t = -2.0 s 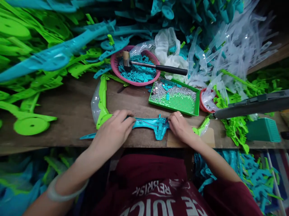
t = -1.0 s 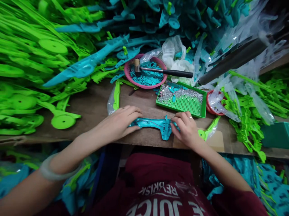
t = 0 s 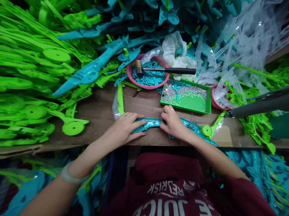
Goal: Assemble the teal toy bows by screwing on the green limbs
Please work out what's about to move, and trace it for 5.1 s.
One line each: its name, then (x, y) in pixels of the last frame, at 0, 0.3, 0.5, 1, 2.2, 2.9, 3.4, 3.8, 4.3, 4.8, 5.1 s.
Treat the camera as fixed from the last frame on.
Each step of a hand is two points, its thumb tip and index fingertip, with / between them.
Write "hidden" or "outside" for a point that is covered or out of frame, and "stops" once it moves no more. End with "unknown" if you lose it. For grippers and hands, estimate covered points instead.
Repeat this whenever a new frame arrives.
teal toy bow with green limbs: (158, 123) (159, 123) (166, 123) (156, 123) (147, 124) (154, 123) (156, 123) (156, 122) (170, 124) (170, 122) (173, 121)
left hand: (144, 133)/(148, 122) (147, 132)/(149, 123) (146, 129)/(145, 121) (140, 133)/(144, 126) (141, 132)/(142, 126) (139, 132)/(147, 122) (145, 128)/(146, 124) (150, 128)/(150, 125) (158, 131)/(163, 127) (166, 132)/(171, 128) (177, 128)/(176, 119)
right hand: (161, 121)/(161, 124) (161, 122)/(161, 123) (177, 120)/(175, 121) (160, 122)/(157, 123) (147, 124)/(146, 123) (159, 124)/(157, 123) (161, 126)/(156, 123) (160, 125)/(156, 123) (181, 121)/(177, 118) (179, 118)/(180, 122) (182, 119)/(180, 121)

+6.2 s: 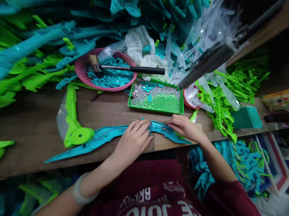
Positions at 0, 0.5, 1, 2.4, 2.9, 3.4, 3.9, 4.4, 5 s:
teal toy bow with green limbs: (149, 127) (146, 129) (142, 131) (140, 130) (141, 130) stops
left hand: (151, 135)/(151, 131) (146, 137)/(148, 131) (123, 137)/(126, 132) (126, 139)/(127, 131) (137, 140)/(134, 134) (146, 144)/(152, 137) (147, 141)/(152, 138) (146, 141)/(152, 133) (148, 144)/(153, 138)
right hand: (169, 126)/(167, 126) (168, 126)/(167, 129) (170, 130)/(169, 130) (150, 123)/(146, 122) (152, 125)/(153, 126) (154, 124)/(156, 127) (153, 127)/(155, 127) (150, 126)/(152, 127) (152, 125)/(153, 127)

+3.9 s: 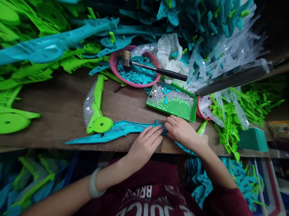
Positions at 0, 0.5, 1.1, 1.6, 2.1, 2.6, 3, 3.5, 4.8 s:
left hand: (158, 141)/(163, 139) (157, 141)/(164, 135) (159, 145)/(163, 139) (158, 144)/(164, 138) (160, 145)/(164, 139) (159, 143)/(164, 137) (159, 143)/(164, 138) (155, 138)/(162, 131) (162, 139)/(167, 134)
right hand: (165, 129)/(166, 129) (163, 128)/(164, 129) (164, 126)/(164, 129) (165, 131)/(162, 130) (165, 130)/(163, 130) (166, 127)/(165, 130) (167, 126)/(164, 129) (166, 129)/(163, 127) (188, 130)/(184, 127)

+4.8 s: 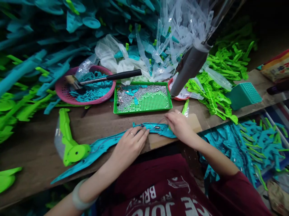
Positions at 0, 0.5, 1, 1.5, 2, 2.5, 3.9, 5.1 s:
left hand: (145, 138)/(149, 131) (144, 138)/(149, 131) (143, 139)/(150, 131) (145, 137)/(151, 131) (148, 135)/(155, 128) (149, 133)/(155, 128) stops
right hand: (167, 118)/(163, 118) (162, 126)/(158, 121) (157, 124)/(155, 123) (159, 121)/(161, 123) (159, 121)/(161, 123) (163, 128)/(165, 129) (167, 132)/(167, 133) (165, 131)/(163, 131)

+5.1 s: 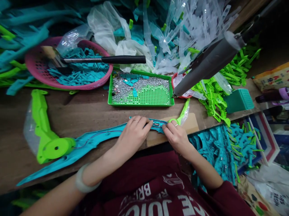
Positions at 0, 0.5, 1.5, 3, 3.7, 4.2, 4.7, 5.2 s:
teal toy bow with green limbs: (129, 125) (128, 125) (132, 122) (136, 129) (133, 122) (137, 131) (134, 134) (133, 126)
left hand: (147, 128)/(152, 123) (147, 127)/(151, 124) (148, 130)/(159, 125) (155, 120)/(153, 122) (161, 125)/(159, 128) (160, 121)/(159, 125) (161, 123)/(161, 124) (138, 140)/(143, 133)
right hand: (164, 129)/(162, 128) (165, 128)/(162, 128) (165, 131)/(160, 127) (164, 131)/(161, 127) (164, 131)/(161, 127) (165, 131)/(161, 128) (164, 136)/(161, 131) (164, 132)/(164, 128)

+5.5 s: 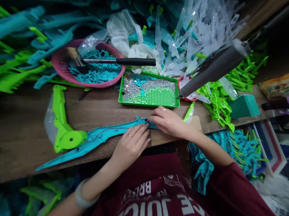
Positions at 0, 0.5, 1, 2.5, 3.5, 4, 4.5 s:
left hand: (147, 139)/(151, 132) (147, 138)/(148, 132) (146, 139)/(148, 132) (147, 134)/(152, 127) (147, 134)/(155, 126) stops
right hand: (154, 123)/(153, 122) (148, 122)/(149, 122) (147, 120)/(148, 122) (165, 125)/(163, 126) (161, 120)/(159, 122) (159, 121)/(160, 124) (158, 120)/(159, 124)

